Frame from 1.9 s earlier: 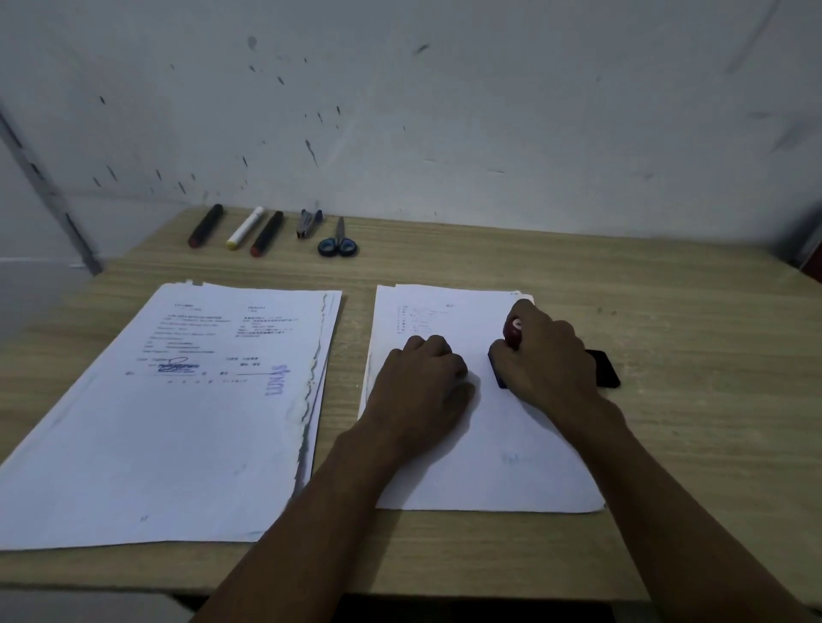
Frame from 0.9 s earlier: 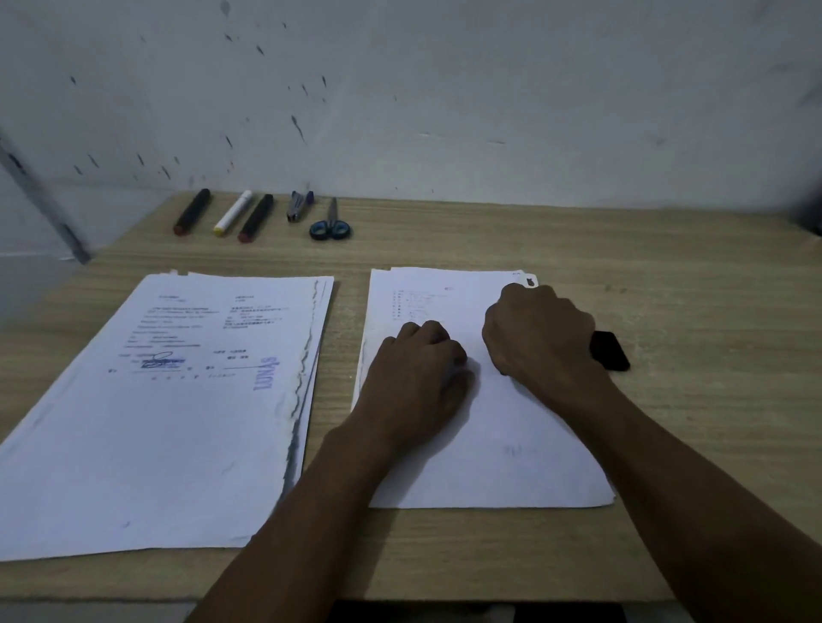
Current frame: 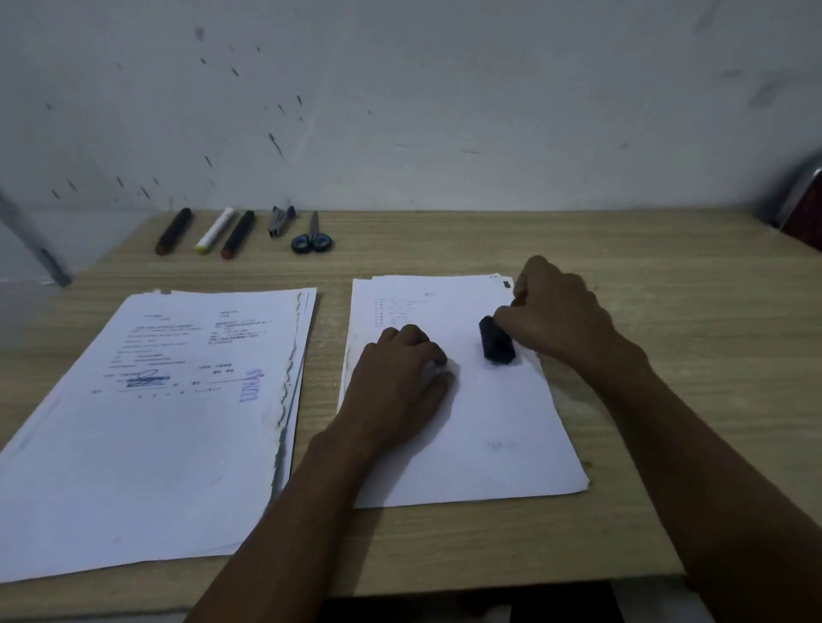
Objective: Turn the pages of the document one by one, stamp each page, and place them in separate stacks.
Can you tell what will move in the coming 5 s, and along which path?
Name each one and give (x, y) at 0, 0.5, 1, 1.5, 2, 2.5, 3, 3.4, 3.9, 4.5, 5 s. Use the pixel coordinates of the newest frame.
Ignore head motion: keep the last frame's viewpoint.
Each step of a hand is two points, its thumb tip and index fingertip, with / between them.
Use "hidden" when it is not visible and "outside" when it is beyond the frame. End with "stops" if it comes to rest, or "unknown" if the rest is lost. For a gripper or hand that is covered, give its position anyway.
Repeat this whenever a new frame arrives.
red-handled rubber stamp: (498, 337) (616, 320) (590, 319) stops
paper sheet with short handwritten list: (457, 389) (457, 389) (457, 389) (457, 389) (457, 389) (449, 386) (447, 387) (428, 353) (252, 366) (148, 422) (159, 416)
left hand: (448, 371)/(445, 366) (450, 373)/(444, 366) (450, 372)/(444, 367) (443, 366)/(436, 353) (395, 348)/(348, 336) (371, 331)/(363, 335) (358, 327)/(352, 321) (334, 305)/(345, 321) (177, 307)/(169, 327) (68, 368)/(57, 358) (142, 346)/(123, 319)
right hand: (504, 320)/(519, 297) (607, 301)/(615, 283) (571, 304)/(583, 276) (552, 319)/(586, 271) (518, 361)/(546, 339) (507, 365)/(524, 354) (509, 366)/(525, 354) (494, 338)/(515, 320) (353, 335)/(373, 363) (217, 387)/(260, 373) (269, 364)/(304, 369)

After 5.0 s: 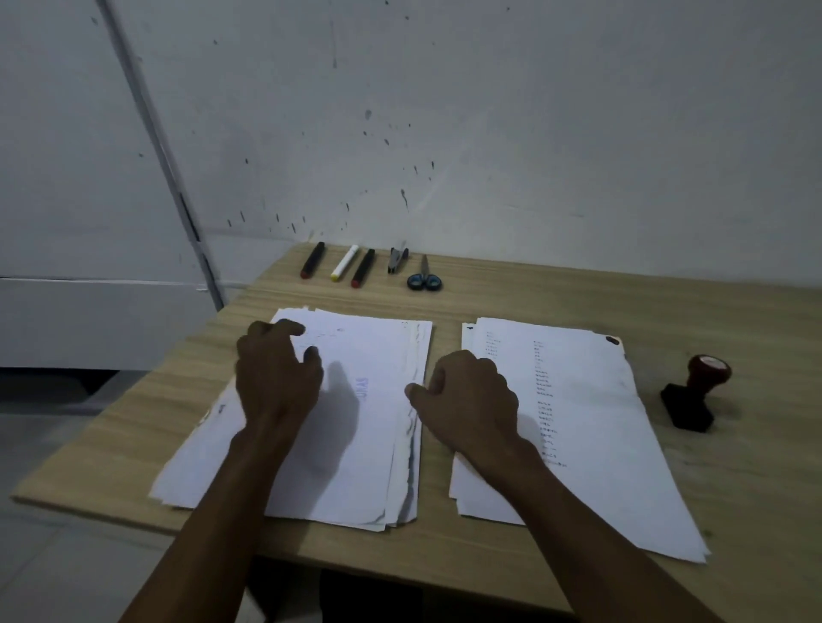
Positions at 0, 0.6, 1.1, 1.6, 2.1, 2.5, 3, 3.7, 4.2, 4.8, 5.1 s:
red-handled rubber stamp: (696, 390) (697, 384) (698, 379) (647, 372) (614, 392) (606, 419) (603, 424) (609, 421) (649, 382) (703, 385) (697, 382)
left hand: (309, 349)/(297, 326) (540, 372)/(537, 361) (533, 388)/(538, 391) stops
right hand: (408, 379)/(434, 389) (652, 383)/(667, 355) (683, 383)/(711, 359) (630, 364)/(640, 334) (589, 386)/(608, 360) (585, 350)/(610, 363) (618, 375)/(615, 376) (608, 378)/(615, 376) (657, 364)/(667, 353) (691, 380)/(698, 369) (680, 379)/(694, 359)

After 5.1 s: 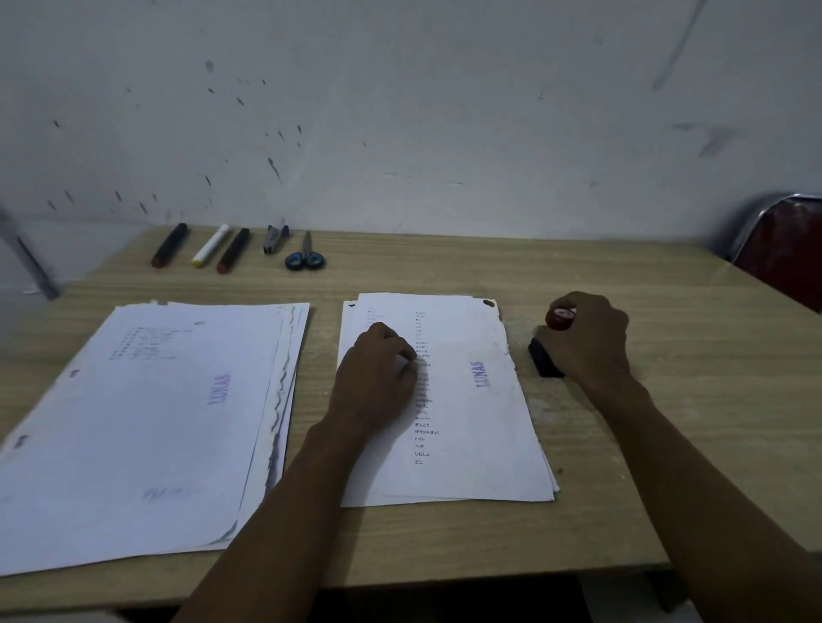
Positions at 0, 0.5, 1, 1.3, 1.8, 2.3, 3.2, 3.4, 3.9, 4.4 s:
red-handled rubber stamp: (554, 333) (555, 339) (555, 339) (555, 339) (555, 339) (555, 339) (555, 339) (553, 338) (548, 335) (498, 356)
paper sheet with two word columns: (433, 392) (433, 392) (429, 388) (416, 360) (254, 401) (170, 423) (156, 419) stops
left hand: (409, 362)/(415, 360) (408, 362)/(349, 357) (373, 333)/(367, 351) (351, 318)/(354, 338) (198, 334)/(182, 342) (90, 370)/(66, 362) (377, 344)/(370, 333) (414, 344)/(408, 334) (420, 365)/(418, 356) (417, 368)/(412, 360)
right hand: (540, 332)/(551, 312) (479, 376)/(510, 372) (475, 380)/(511, 358) (465, 349)/(501, 343) (354, 374)/(361, 388) (241, 392)/(268, 380) (451, 346)/(453, 336) (513, 338)/(519, 311) (536, 320)/(565, 315) (486, 336)/(505, 333)

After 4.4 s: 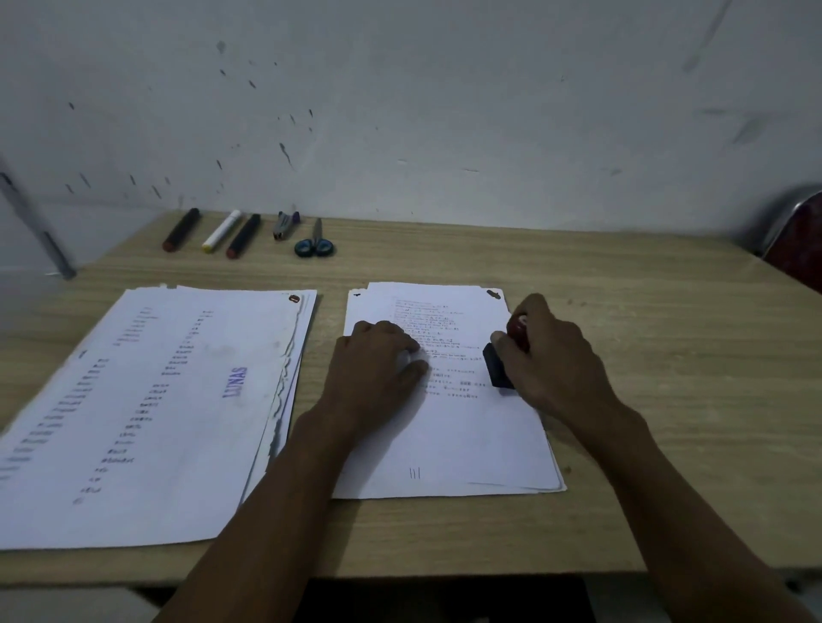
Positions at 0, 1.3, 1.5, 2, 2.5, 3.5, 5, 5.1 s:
red-handled rubber stamp: (507, 349) hidden hidden (487, 387) (559, 336) (564, 331) stops
left hand: (423, 359)/(418, 351) (422, 356)/(418, 345) (422, 356)/(418, 345) (421, 358)/(418, 346) (420, 359)/(417, 348) (421, 361)/(418, 350) (425, 358)/(356, 320) (422, 357)/(351, 317)
right hand: (495, 328)/(515, 326) (498, 334)/(499, 338) (495, 336)/(497, 339) (494, 338)/(501, 338) (553, 315)/(571, 316) (537, 323)/(575, 313) (500, 387)/(503, 378) (502, 387)/(506, 378)

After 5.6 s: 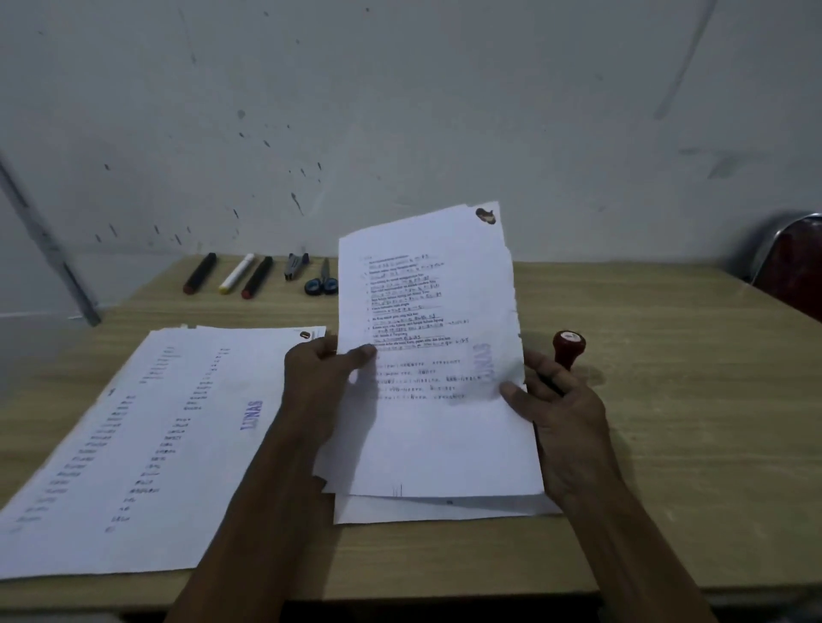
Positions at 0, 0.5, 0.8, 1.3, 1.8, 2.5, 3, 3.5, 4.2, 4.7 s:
red-handled rubber stamp: (565, 355) (565, 355) (565, 355) (565, 355) (565, 355) (565, 355) (529, 357) (497, 386) (497, 411) (495, 416)
paper sheet with handwritten paragraphs: (428, 353) (330, 395) (216, 429) (189, 439) stops
left hand: (370, 354)/(362, 345) (271, 342)/(262, 340) (162, 379)/(140, 372) (126, 407)/(99, 386) (241, 363)/(236, 343) (428, 389)/(428, 376) (427, 390)/(426, 391) stops
right hand: (498, 389)/(511, 356) (417, 377)/(419, 383) (309, 403)/(319, 423) (273, 417)/(294, 406) (350, 398)/(356, 395) (534, 357)/(578, 319) (519, 341)/(533, 329) (487, 369)/(493, 360) (482, 348)/(491, 360) (492, 368)/(491, 367)

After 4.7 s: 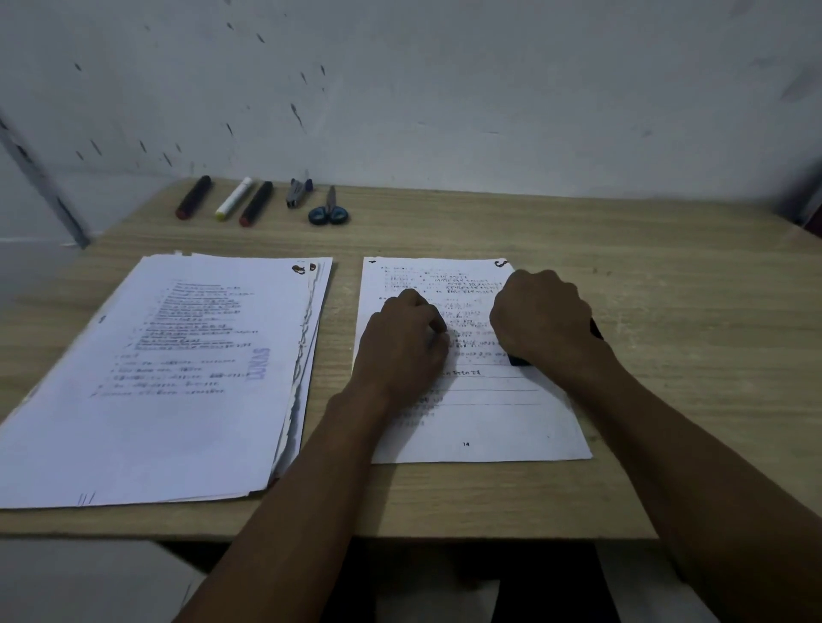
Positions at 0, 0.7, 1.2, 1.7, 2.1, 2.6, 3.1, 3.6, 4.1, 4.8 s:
red-handled rubber stamp: (518, 358) (521, 356) (581, 292) (610, 303) (591, 300) stops
densely written worksheet with ruled lines: (460, 352) (460, 352) (460, 352) (460, 352) (460, 352) (460, 352) (460, 352) (455, 349) (447, 354) (320, 328)
left hand: (443, 329)/(443, 328) (443, 335)/(443, 333) (440, 335)/(443, 334) (443, 336)/(444, 336) (442, 336)/(443, 335) (443, 338)/(443, 337) (427, 332)/(376, 327) (402, 305)/(387, 318) (390, 303)/(375, 303) (248, 259)/(240, 263)
right hand: (518, 307)/(517, 306) (503, 306)/(517, 303) (572, 280)/(585, 268) (597, 285)/(613, 257) (574, 290)/(588, 254) (521, 361)/(551, 361) (512, 363)/(541, 356) (512, 362)/(538, 353) (509, 364)/(541, 341) (412, 315)/(418, 319)

